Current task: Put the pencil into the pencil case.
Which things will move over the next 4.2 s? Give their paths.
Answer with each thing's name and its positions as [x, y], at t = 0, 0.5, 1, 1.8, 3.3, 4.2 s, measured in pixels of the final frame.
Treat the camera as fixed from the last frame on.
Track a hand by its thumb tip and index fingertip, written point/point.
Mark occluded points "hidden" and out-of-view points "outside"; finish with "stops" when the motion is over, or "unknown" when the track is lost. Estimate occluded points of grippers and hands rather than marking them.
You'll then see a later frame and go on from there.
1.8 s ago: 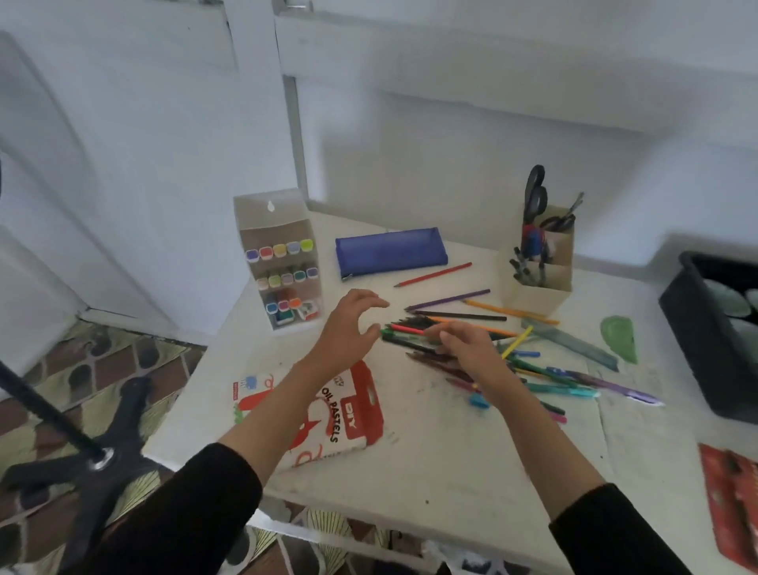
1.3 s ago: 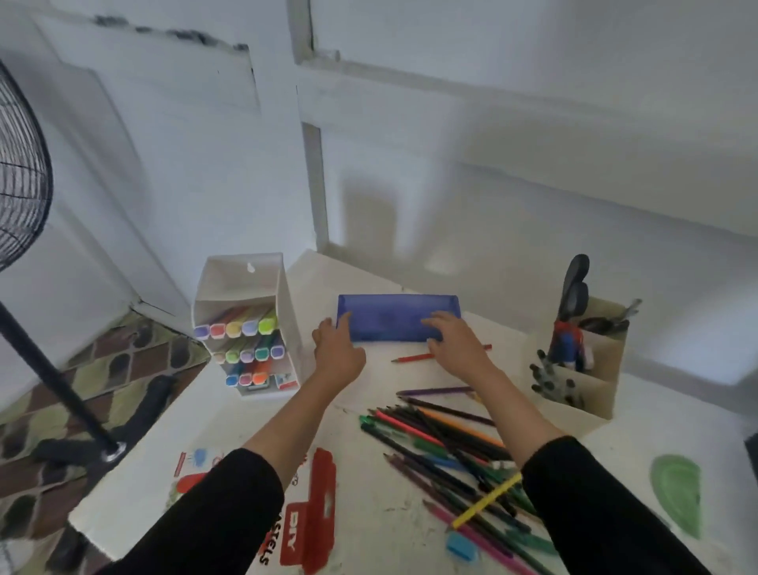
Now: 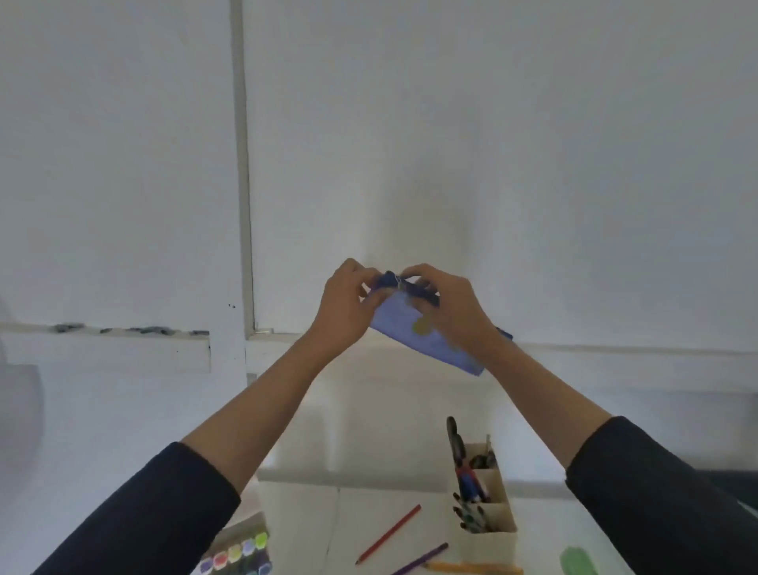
blue mesh pencil case: [429, 328] [483, 327] [501, 294] [517, 335] outside outside
left hand: [385, 287]/[386, 283] [420, 227]/[428, 246] [449, 239]/[469, 238] [454, 267]/[466, 263] [503, 541]/outside outside
right hand: [416, 299]/[403, 280] [437, 209]/[436, 211] [488, 245]/[490, 242] [532, 328]/[533, 344] outside/[580, 564] outside

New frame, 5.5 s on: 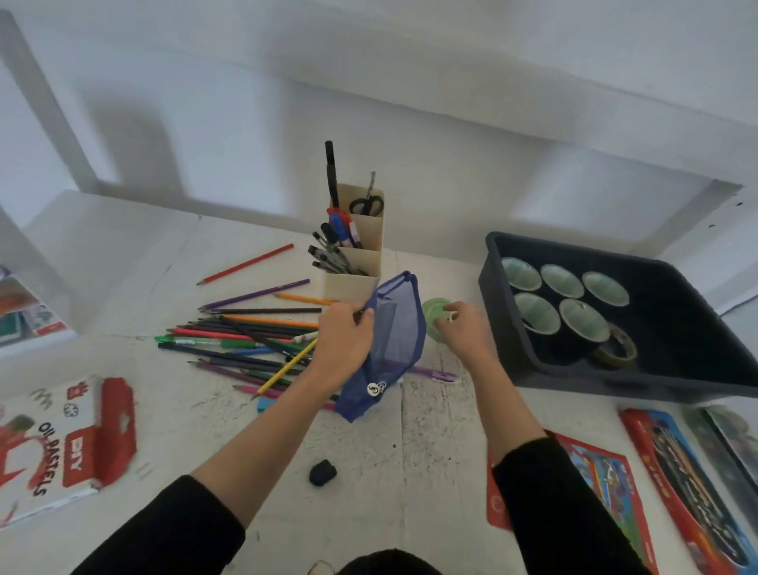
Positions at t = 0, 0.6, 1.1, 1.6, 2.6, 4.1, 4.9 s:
blue mesh pencil case: [388, 341] [383, 346] [394, 353] [338, 358] [189, 379] [309, 360] [316, 370]
green protractor: [436, 317] [442, 310] [437, 345] [339, 353] [188, 371] [305, 347] [313, 365]
black eraser: [322, 473] [322, 473] [322, 473] [322, 473] [184, 389] [301, 370] [311, 380]
small blue sharpener: [265, 404] [265, 404] [265, 404] [265, 404] [265, 404] [300, 388] [306, 400]
purple pen: [431, 373] [431, 373] [431, 373] [431, 373] [431, 373] [431, 373] [349, 374]
left hand: [365, 304]/[370, 315] [366, 310]/[368, 324] [383, 314]/[389, 317] [317, 315]/[329, 317] [138, 349]/[152, 336] [275, 322]/[291, 322] [287, 333]/[294, 327]
right hand: [437, 318]/[446, 309] [455, 310]/[454, 321] [458, 334]/[449, 334] [401, 371]/[400, 370] [212, 346]/[211, 319] [419, 350]/[416, 340] [339, 359]/[339, 375]

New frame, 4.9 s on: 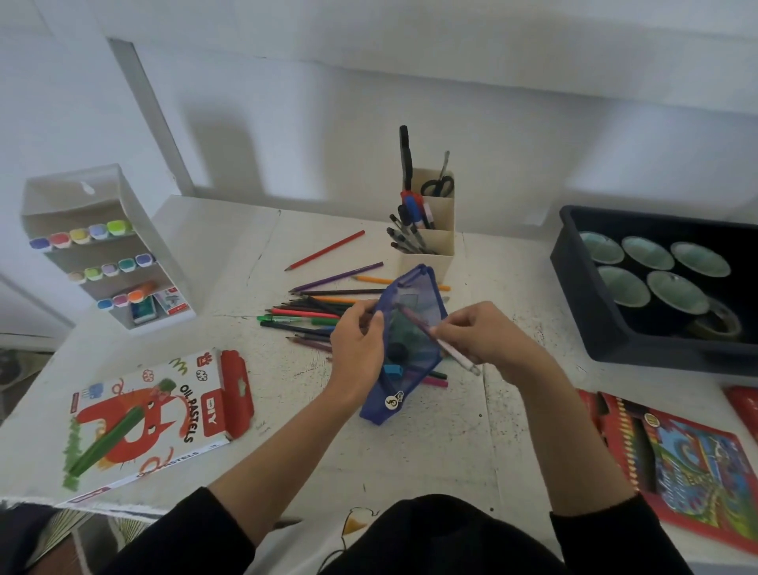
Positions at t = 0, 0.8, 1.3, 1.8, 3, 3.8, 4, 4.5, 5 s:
blue mesh pencil case: [405, 340] [363, 337] [366, 338] [356, 341] [340, 337] [331, 338] stops
green protractor: [403, 336] [360, 327] [363, 328] hidden hidden hidden hidden hidden hidden
small blue sharpener: [392, 371] hidden hidden hidden [333, 369] stops
purple pen: [441, 341] [346, 347] [347, 348] hidden [321, 349] hidden hidden hidden hidden
teal pen: hidden [425, 351] [440, 333] [352, 332] [329, 326] stops
pen with blue cap: hidden hidden [431, 339] [431, 339] [438, 293] hidden hidden hidden hidden
black and yellow pencil: hidden hidden hidden [425, 348] [425, 348] [425, 348] [431, 346] [430, 323] [315, 328]
left hand: [377, 306]/[382, 302] [330, 301]/[340, 297] [331, 302]/[340, 296] [324, 306]/[335, 299] [299, 314]/[306, 305] [290, 319]/[294, 309] [294, 317]/[298, 308] [300, 317]/[305, 309] [293, 318]/[296, 310]
right hand: [429, 328]/[429, 344] [438, 354]/[438, 345] [429, 313]/[426, 317] [432, 288]/[424, 280] [444, 287]/[438, 280] [455, 334]/[446, 323] [466, 354]/[465, 339] [493, 316]/[491, 306] [371, 344]/[358, 328]

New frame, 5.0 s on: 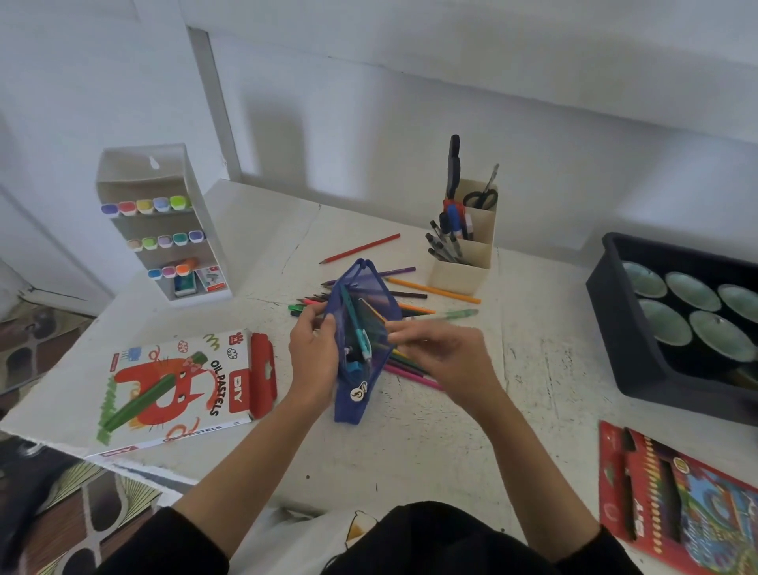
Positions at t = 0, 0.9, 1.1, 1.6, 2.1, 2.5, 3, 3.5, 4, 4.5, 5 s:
blue mesh pencil case: [361, 336] [266, 335] [264, 337] [263, 345] [261, 344] [261, 345] [258, 346] [255, 349] [266, 340] [265, 328] [269, 326]
teal pen: [356, 324] [253, 325] [253, 324] [273, 344] [268, 342] [269, 344] [268, 343] [266, 340] hidden hidden hidden
black and yellow pencil: [379, 317] [259, 330] [261, 334] [249, 343] [233, 338] [227, 340] [224, 342] [231, 344] [195, 338] [189, 339] [201, 331]
pale green pen: [444, 315] [423, 302] [380, 291] [232, 319] [217, 344] [215, 345] [210, 349] [202, 334] hidden hidden hidden
green pen: [296, 308] hidden hidden hidden hidden hidden [300, 242] [244, 352] hidden hidden hidden
left hand: [326, 310]/[329, 302] [216, 321]/[225, 305] [211, 327]/[220, 312] [214, 329]/[218, 317] [205, 325]/[211, 315] [212, 325]/[217, 315] [204, 328]/[208, 318] [199, 331]/[202, 322] [270, 324]/[230, 305] [354, 371]/[352, 356] [339, 340]/[338, 331]
right hand: [402, 344]/[391, 327] [442, 308]/[440, 306] [393, 299]/[396, 299] [279, 292]/[277, 296] [312, 304]/[315, 304] [322, 302]/[325, 304] [312, 237]/[305, 220] [277, 340]/[272, 333] [309, 389]/[302, 368] [336, 380]/[335, 365] [339, 373]/[344, 365]

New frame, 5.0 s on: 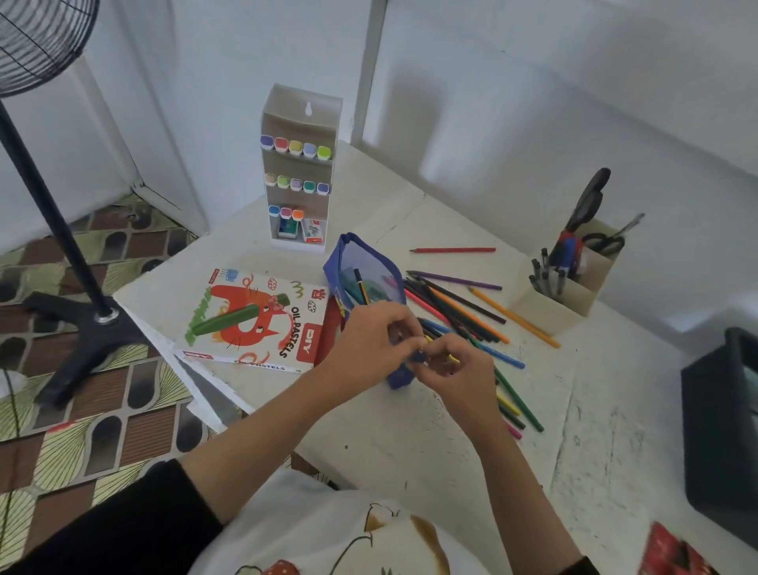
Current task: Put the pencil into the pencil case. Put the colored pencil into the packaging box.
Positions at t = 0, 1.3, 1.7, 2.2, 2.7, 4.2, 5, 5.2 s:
blue mesh pencil case: [367, 296] [444, 276] [423, 198] [390, 215] stops
red colored pencil box: [678, 554] hidden hidden hidden hidden outside outside outside
left hand: [422, 333]/[423, 324] [401, 257]/[409, 244] [386, 217]/[396, 205] [368, 246]/[377, 235] [425, 257]/[434, 252] outside [506, 484]/[495, 426] [378, 417]/[372, 370]
right hand: [407, 363]/[416, 358] [505, 283]/[507, 270] [473, 219]/[468, 201] [446, 246]/[437, 223] [517, 265]/[505, 251] outside [638, 566]/[666, 547] [568, 506]/[601, 484]

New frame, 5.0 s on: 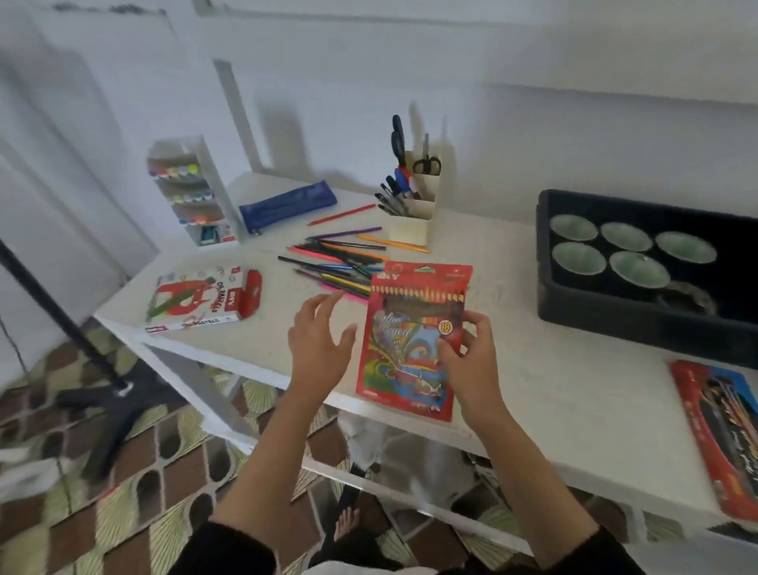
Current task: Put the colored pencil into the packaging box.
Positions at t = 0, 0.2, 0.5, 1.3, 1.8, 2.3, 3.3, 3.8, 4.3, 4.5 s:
red colored pencil box: [413, 338] [375, 333] [316, 321] [290, 341] [307, 328] [315, 313] stops
pink colored pencil: [347, 295] [347, 295] [347, 295] [347, 295] [347, 295] [376, 288] [392, 305] [382, 308] [351, 334] [355, 338]
oil pastels box: [203, 298] [203, 298] [197, 295] [188, 288] stops
left hand: [353, 323]/[340, 292] [278, 324]/[268, 297] [226, 320]/[227, 288] [273, 379]/[288, 304] [280, 358]/[284, 304] [294, 336]/[273, 294] [299, 340]/[271, 299] stops
right hand: [437, 334]/[451, 317] [398, 323]/[417, 302] [354, 298]/[359, 299] [378, 310]/[373, 300] [356, 287]/[354, 283] [399, 294]/[402, 298] [425, 283]/[422, 280] [410, 303]/[412, 298] [347, 341]/[345, 335] [361, 345]/[356, 336]

